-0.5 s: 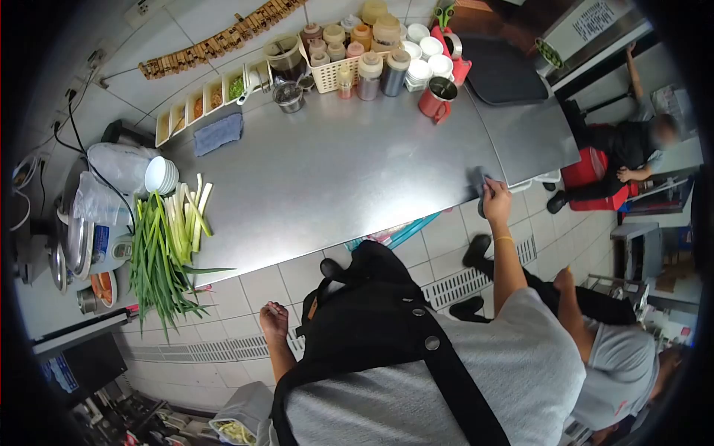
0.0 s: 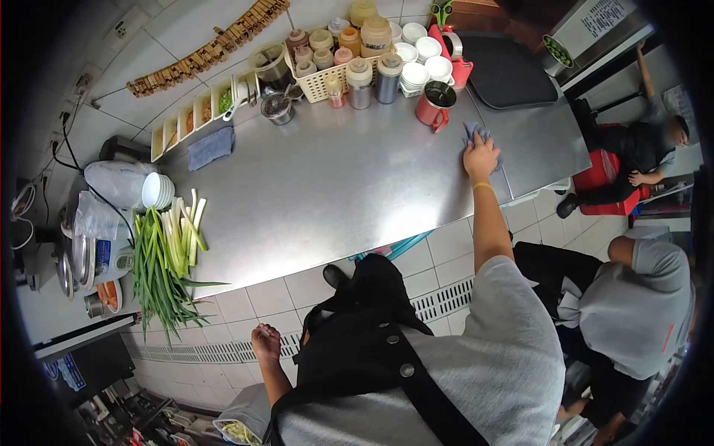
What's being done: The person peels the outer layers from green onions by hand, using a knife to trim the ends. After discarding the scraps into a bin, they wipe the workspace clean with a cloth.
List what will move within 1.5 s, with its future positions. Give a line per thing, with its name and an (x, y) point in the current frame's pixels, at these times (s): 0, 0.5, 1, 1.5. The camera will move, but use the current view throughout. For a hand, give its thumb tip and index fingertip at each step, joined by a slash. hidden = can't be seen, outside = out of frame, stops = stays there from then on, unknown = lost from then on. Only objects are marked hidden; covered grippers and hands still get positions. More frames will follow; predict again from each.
blue-gray wiping cloth: (476, 134) (464, 100) (380, 259) (300, 254)
left hand: (260, 325)/(261, 324) (269, 346)/(271, 346) (267, 314)/(269, 315) (250, 345)/(251, 345)
right hand: (472, 140)/(479, 131) (460, 112)/(457, 102) (405, 253)/(390, 250) (308, 266)/(301, 264)

